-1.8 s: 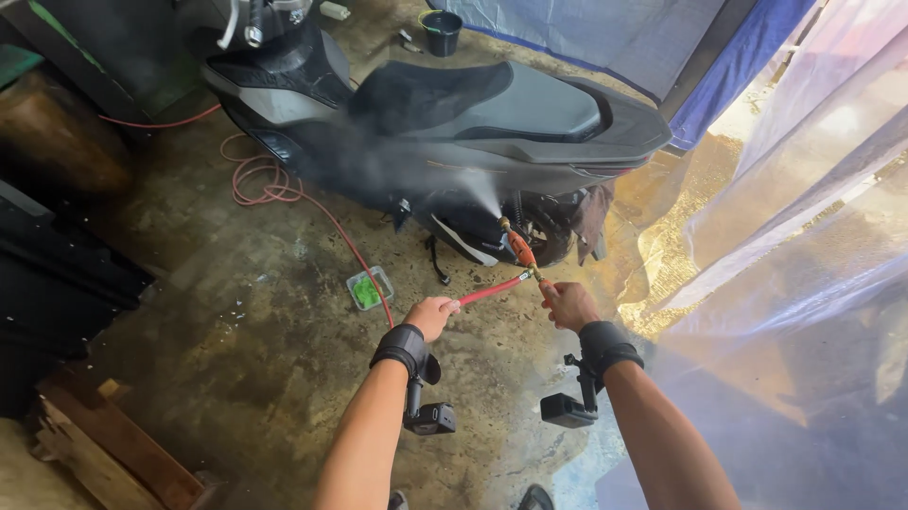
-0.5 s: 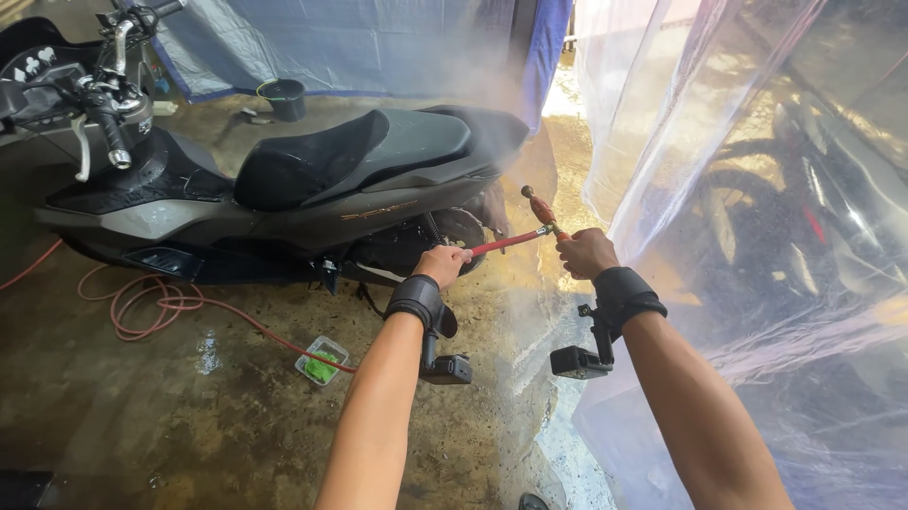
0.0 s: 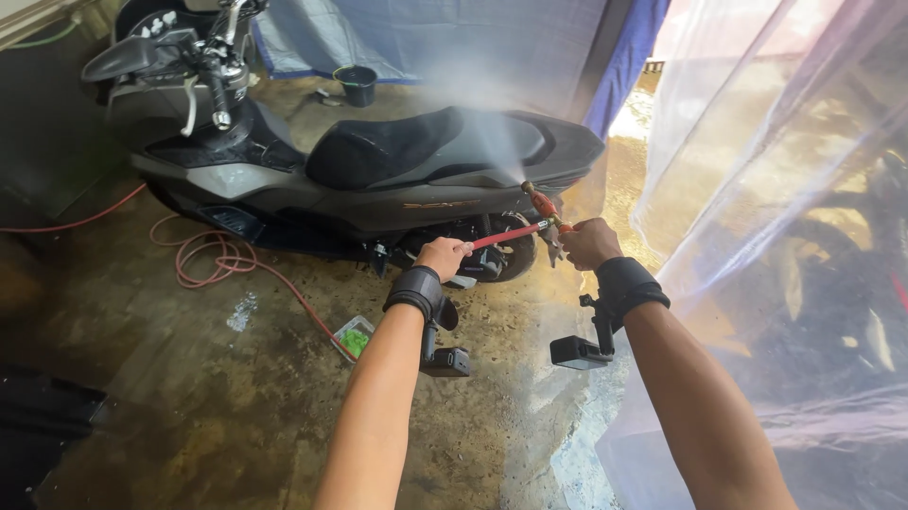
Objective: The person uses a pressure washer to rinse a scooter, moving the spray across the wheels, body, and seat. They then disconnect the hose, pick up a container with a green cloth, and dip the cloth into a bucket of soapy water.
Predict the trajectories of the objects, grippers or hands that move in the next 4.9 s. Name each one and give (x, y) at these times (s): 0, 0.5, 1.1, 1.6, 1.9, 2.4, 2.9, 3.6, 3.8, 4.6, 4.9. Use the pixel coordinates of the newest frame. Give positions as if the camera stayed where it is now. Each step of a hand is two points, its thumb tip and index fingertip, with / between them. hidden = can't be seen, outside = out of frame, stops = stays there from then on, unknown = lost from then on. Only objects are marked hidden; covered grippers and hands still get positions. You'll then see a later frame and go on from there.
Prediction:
orange spray gun: (549, 213) (477, 192) (392, 151) (365, 115) (334, 94) (259, 57) (309, 53) (340, 64) (360, 62) (411, 150) (398, 175)
red hose: (497, 238) (435, 229) (362, 197) (331, 165) (287, 148) (204, 125) (260, 114) (296, 117) (315, 115) (382, 194) (374, 223)
left hand: (471, 244)/(468, 252) (415, 237)/(413, 248) (346, 212)/(347, 223) (313, 180)/(313, 194) (261, 165)/(258, 177) (166, 148)/(172, 163) (228, 136)/(230, 145) (267, 133)/(269, 146) (289, 127)/(288, 141) (364, 208)/(364, 223) (357, 241)/(358, 252)
right hand: (562, 237)/(567, 248) (494, 210)/(502, 221) (414, 162)/(421, 171) (391, 127)/(392, 133) (356, 102)/(365, 117) (273, 64)/(317, 88) (311, 61)/(362, 84) (360, 74)/(380, 91) (384, 77)/(397, 89) (433, 161)/(433, 160) (423, 191)/(422, 184)

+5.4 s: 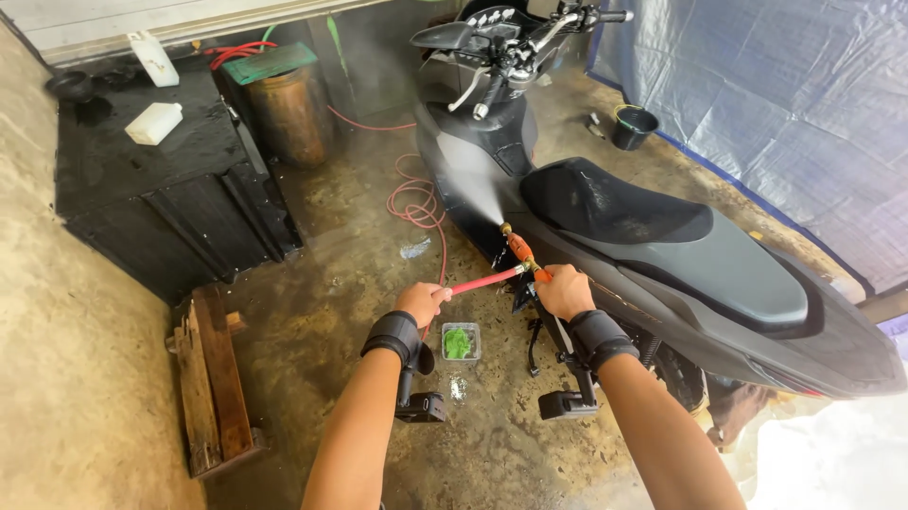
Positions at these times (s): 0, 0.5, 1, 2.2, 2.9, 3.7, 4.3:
orange spray gun: (524, 254) (473, 228) (423, 188) (430, 287) (466, 355) (444, 289) (434, 291)
red hose: (475, 283) (429, 263) (383, 220) (389, 291) (415, 349) (385, 294) (381, 293)
left hand: (448, 291)/(447, 299) (401, 268)/(401, 278) (356, 222)/(359, 229) (368, 284)/(366, 290) (394, 342)/(396, 345) (356, 288)/(365, 287) (351, 287)/(360, 288)
right hand: (538, 278)/(543, 274) (481, 260)/(492, 249) (424, 226)/(440, 214) (429, 311)/(438, 310) (465, 385)/(469, 384) (445, 339)/(458, 313) (433, 337)/(447, 314)

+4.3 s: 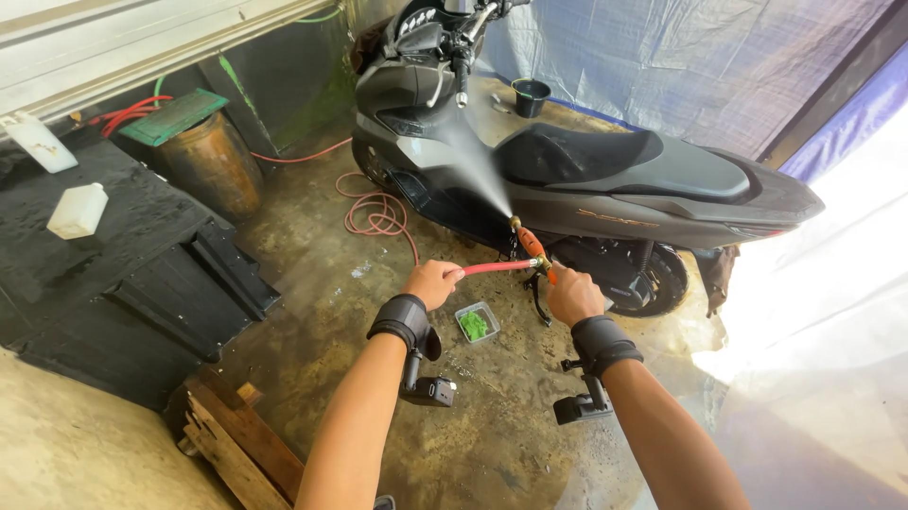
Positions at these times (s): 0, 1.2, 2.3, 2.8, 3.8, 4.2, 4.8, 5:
orange spray gun: (535, 248) (463, 216) (639, 325) (643, 370) (600, 369) (560, 344) (615, 352) (645, 368)
red hose: (487, 268) (417, 230) (573, 307) (583, 348) (545, 353) (511, 336) (561, 344) (587, 354)
left hand: (461, 272)/(461, 273) (392, 230)/(396, 233) (548, 294)/(551, 296) (558, 331)/(562, 332) (520, 341)/(522, 343) (489, 327)/(489, 331) (537, 333)/(538, 332) (564, 342)/(565, 341)
right hand: (553, 284)/(552, 262) (470, 254)/(476, 242) (617, 370)/(632, 363) (627, 415)/(640, 407) (586, 409)/(597, 405) (558, 382)/(566, 371) (605, 396)/(616, 389) (630, 412)/(642, 404)

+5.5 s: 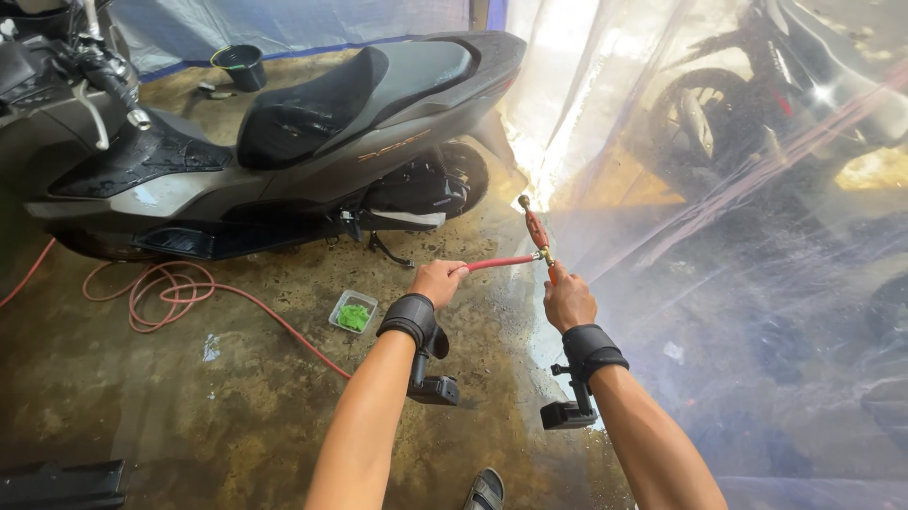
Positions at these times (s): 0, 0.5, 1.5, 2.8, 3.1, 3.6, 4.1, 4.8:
orange spray gun: (539, 235) (559, 219) (510, 260) (441, 291) (401, 293) (326, 317) (213, 334) (200, 341)
red hose: (491, 264) (507, 246) (469, 287) (408, 322) (371, 332) (294, 360) (189, 383) (179, 397)
left hand: (466, 269)/(466, 266) (483, 250)/(482, 247) (446, 296)/(445, 294) (384, 334)/(385, 334) (347, 346)/(349, 344) (268, 379)/(273, 376) (159, 409)/(167, 405) (153, 426)/(163, 425)
right hand: (548, 284)/(556, 258) (565, 270)/(576, 244) (528, 297)/(528, 285) (463, 323)/(463, 306) (426, 326)/(427, 312) (354, 346)/(351, 324) (247, 361)/(243, 343) (231, 366)/(239, 342)

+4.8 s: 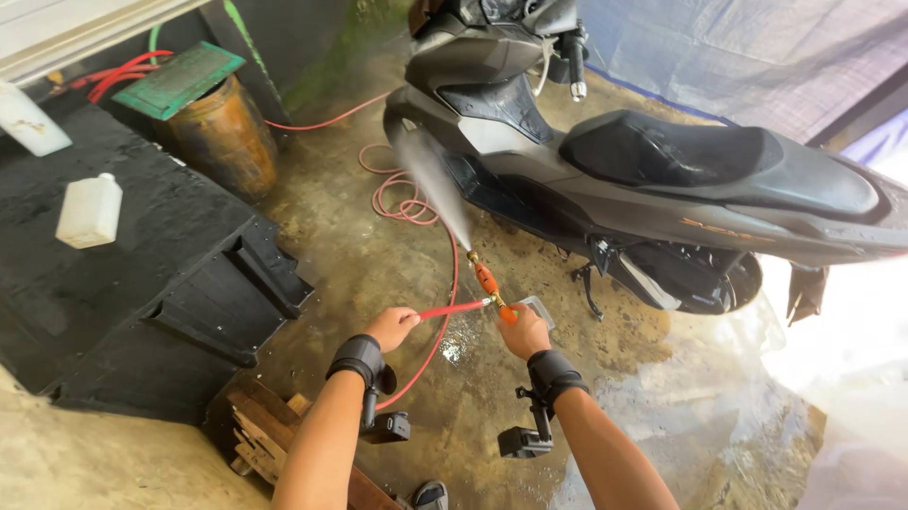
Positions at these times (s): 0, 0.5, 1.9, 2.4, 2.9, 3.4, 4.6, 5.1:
orange spray gun: (490, 283) (564, 319) (653, 408) (675, 401) (694, 405) (716, 416) (734, 392) (620, 303)
red hose: (443, 310) (519, 333) (629, 424) (644, 418) (663, 421) (683, 430) (697, 408) (588, 327)
left hand: (418, 318)/(418, 320) (498, 331)/(495, 338) (617, 419)/(613, 421) (631, 416)/(628, 413) (650, 419)/(648, 416) (672, 425)/(670, 419) (685, 410)/(680, 404) (577, 330)/(575, 324)
right hand: (499, 321)/(511, 305) (569, 365)/(584, 358) (665, 457)/(672, 449) (671, 450)/(694, 444) (696, 449)/(709, 450) (713, 460)/(717, 467) (752, 452)/(764, 450) (636, 338)/(636, 359)

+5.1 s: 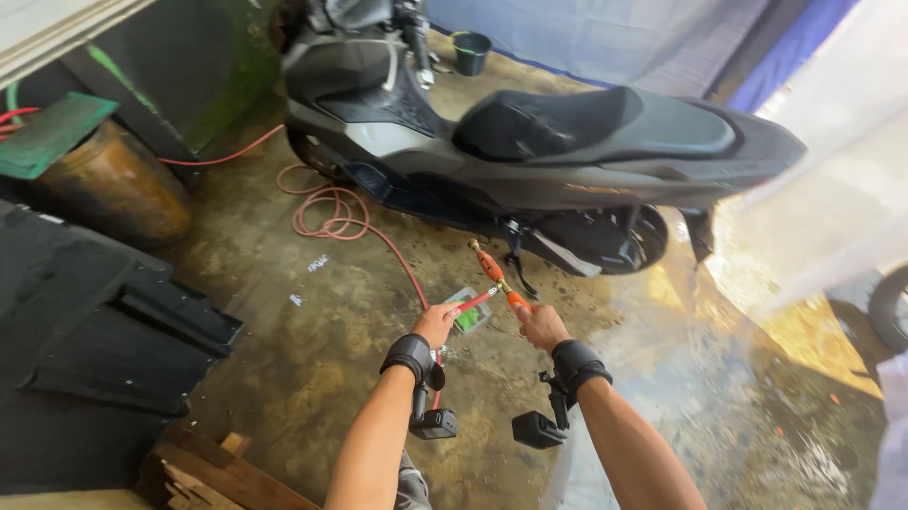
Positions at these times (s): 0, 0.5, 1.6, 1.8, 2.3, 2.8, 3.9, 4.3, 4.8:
orange spray gun: (497, 275) (377, 212) (267, 72) (243, 53) (219, 8) outside outside outside outside
red hose: (470, 303) (355, 238) (215, 91) (194, 77) (152, 32) outside outside outside outside
left hand: (457, 309)/(459, 303) (343, 242)/(347, 243) (215, 98)/(214, 99) (187, 91)/(184, 85) (128, 53)/(125, 49) outside outside outside outside
right hand: (515, 305)/(522, 325) (387, 223)/(397, 237) (259, 81)/(256, 75) (241, 63)/(247, 68) (213, 18)/(224, 24) outside outside outside outside

